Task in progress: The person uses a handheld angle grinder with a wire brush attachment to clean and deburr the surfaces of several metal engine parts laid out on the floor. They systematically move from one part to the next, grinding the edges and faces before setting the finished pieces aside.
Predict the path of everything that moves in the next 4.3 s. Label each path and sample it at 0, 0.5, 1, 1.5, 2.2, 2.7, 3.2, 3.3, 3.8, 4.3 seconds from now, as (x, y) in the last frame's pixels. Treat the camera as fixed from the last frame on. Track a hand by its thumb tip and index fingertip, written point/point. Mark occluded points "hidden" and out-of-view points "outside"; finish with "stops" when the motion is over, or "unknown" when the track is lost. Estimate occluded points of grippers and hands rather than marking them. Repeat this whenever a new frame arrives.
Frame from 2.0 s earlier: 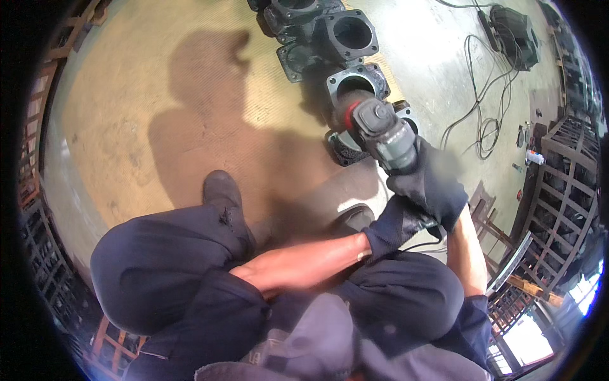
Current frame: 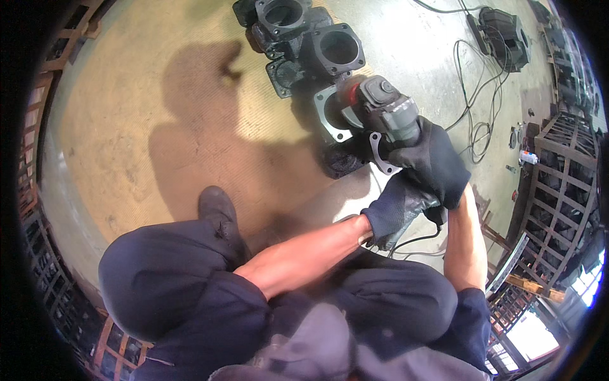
grey angle grinder with red wire brush: (400, 124) (393, 123) (404, 166) (409, 167) (409, 165) (412, 123) (383, 101) (382, 93) (374, 45) (357, 72)
left hand: (432, 199)/(437, 180) (433, 199)/(434, 178) (429, 237)/(433, 221) (434, 229)/(435, 212) (437, 229)/(436, 215) (437, 194)/(441, 188) (435, 175)/(433, 161) (434, 170)/(431, 156) (429, 125)/(431, 116) (426, 139)/(430, 137)
right hand: (397, 154)/(400, 137) (391, 154)/(395, 134) (398, 197)/(403, 171) (401, 195)/(406, 173) (403, 195)/(407, 172) (401, 152)/(407, 130) (382, 134)/(388, 109) (381, 126)/(385, 104) (379, 78)/(382, 64) (380, 95)/(376, 82)

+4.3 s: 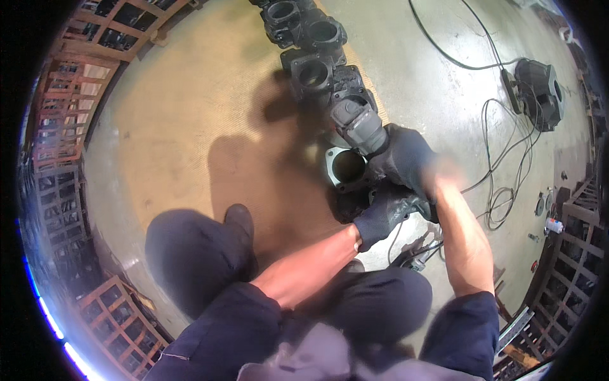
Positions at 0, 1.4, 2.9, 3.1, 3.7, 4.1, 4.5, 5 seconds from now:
grey angle grinder with red wire brush: (368, 135) (392, 143) (401, 150) (401, 126) (409, 146) (413, 143) (384, 165) (412, 159)
left hand: (423, 203)/(429, 202) (424, 226)/(424, 219) (430, 228)/(431, 221) (431, 208)/(432, 206) (430, 225)/(431, 222) (437, 227)/(438, 221) (424, 244)/(424, 241) (432, 241)/(433, 238)
right hand: (381, 159)/(386, 146) (367, 173)/(391, 158) (381, 172)/(398, 158) (390, 150)/(402, 141) (393, 170)/(406, 158) (404, 169)/(415, 156) (369, 190)/(386, 175) (392, 181)/(408, 170)

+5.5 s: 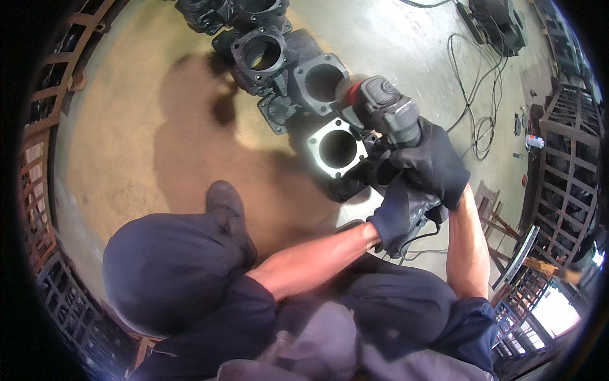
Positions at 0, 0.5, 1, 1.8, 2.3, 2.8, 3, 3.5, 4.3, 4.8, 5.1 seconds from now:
grey angle grinder with red wire brush: (401, 122) (375, 140) (371, 79) (312, 88) (336, 75) (299, 66) (289, 47) (302, 73) (336, 57) (331, 64) (306, 32)
left hand: (438, 200)/(438, 194) (432, 208)/(428, 196) (424, 154)/(427, 155) (399, 152)/(400, 146) (409, 142)/(417, 138) (384, 128)/(389, 124) (375, 110)/(381, 106) (383, 135)/(389, 122) (409, 137)/(408, 127) (411, 136)/(406, 123) (392, 104)/(394, 97)
right hand: (395, 160)/(397, 134) (379, 175)/(385, 147) (367, 115)/(372, 96) (324, 120)/(323, 93) (350, 111)/(348, 87) (309, 101)/(316, 82) (294, 75)/(306, 62) (298, 101)/(306, 78) (331, 93)/(336, 78) (331, 96)/(332, 77) (312, 66)/(320, 56)

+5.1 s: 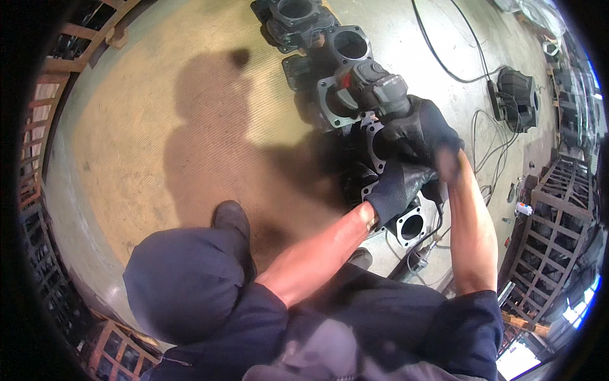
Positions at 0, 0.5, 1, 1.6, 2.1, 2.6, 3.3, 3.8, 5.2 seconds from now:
grey angle grinder with red wire brush: (388, 97) (396, 151) (404, 147) (360, 114) (455, 125) (451, 142) (401, 149) (413, 101) (373, 100)
left hand: (436, 178)/(436, 171) (436, 223)/(437, 217) (439, 222)/(436, 216) (415, 187)/(420, 185) (453, 205)/(453, 197) (447, 214)/(451, 209) (426, 214)/(424, 216) (445, 181)/(446, 174) (425, 171)/(427, 167)
right hand: (391, 134)/(392, 123) (396, 184)/(399, 163) (398, 182)/(404, 161) (368, 149)/(369, 132) (443, 160)/(443, 148) (458, 179)/(457, 156) (404, 181)/(404, 163) (407, 124)/(415, 116) (376, 119)/(385, 105)

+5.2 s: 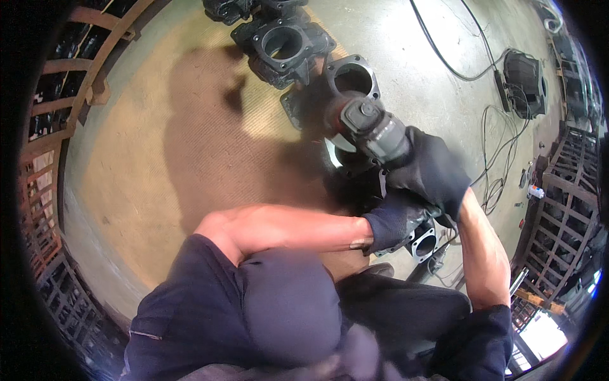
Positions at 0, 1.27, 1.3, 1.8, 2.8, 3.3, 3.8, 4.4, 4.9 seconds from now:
grey angle grinder with red wire brush: (386, 142) (396, 90) (387, 86) (384, 126) (397, 129) (407, 82) (412, 110) (404, 141) (419, 105)
left hand: (438, 209)/(440, 204) (435, 178)/(442, 167) (435, 178)/(441, 166) (441, 201)/(442, 201) (447, 201)/(451, 199) (446, 172)/(450, 164) (443, 196)/(451, 185) (439, 213)/(446, 205) (454, 186)/(461, 181)
right hand: (391, 175)/(399, 148) (391, 120)/(393, 105) (388, 117)/(391, 104) (396, 162)/(399, 138) (405, 165)/(411, 141) (404, 112)/(408, 104) (407, 143)/(412, 126) (400, 177)/(408, 156) (417, 144)/(418, 127)

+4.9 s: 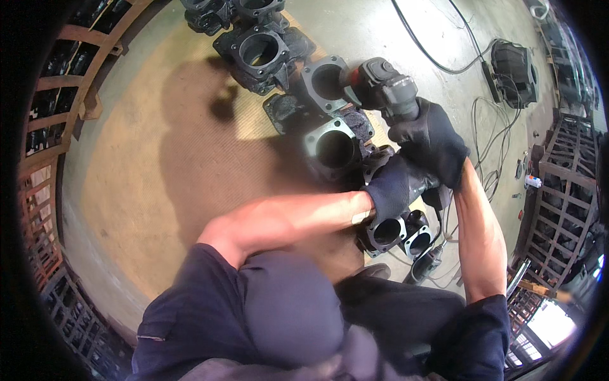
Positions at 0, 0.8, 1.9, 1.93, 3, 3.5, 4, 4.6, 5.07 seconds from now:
grey angle grinder with red wire brush: (398, 100) (411, 106) (388, 71) (384, 68) (302, 71) (445, 47) (555, 196) hidden hidden
left hand: (441, 179)/(449, 173) (443, 178)/(450, 170) (428, 143)/(431, 132) (428, 142)/(431, 129) (361, 144)/(368, 150) (471, 151)/(474, 137) (558, 286)/(550, 262) unknown
right hand: (399, 139)/(399, 122) (406, 143)/(408, 125) (370, 103)/(371, 84) (368, 100)/(369, 80) (301, 94)/(308, 90) (442, 77)/(436, 66) (558, 255)/(554, 214) unknown

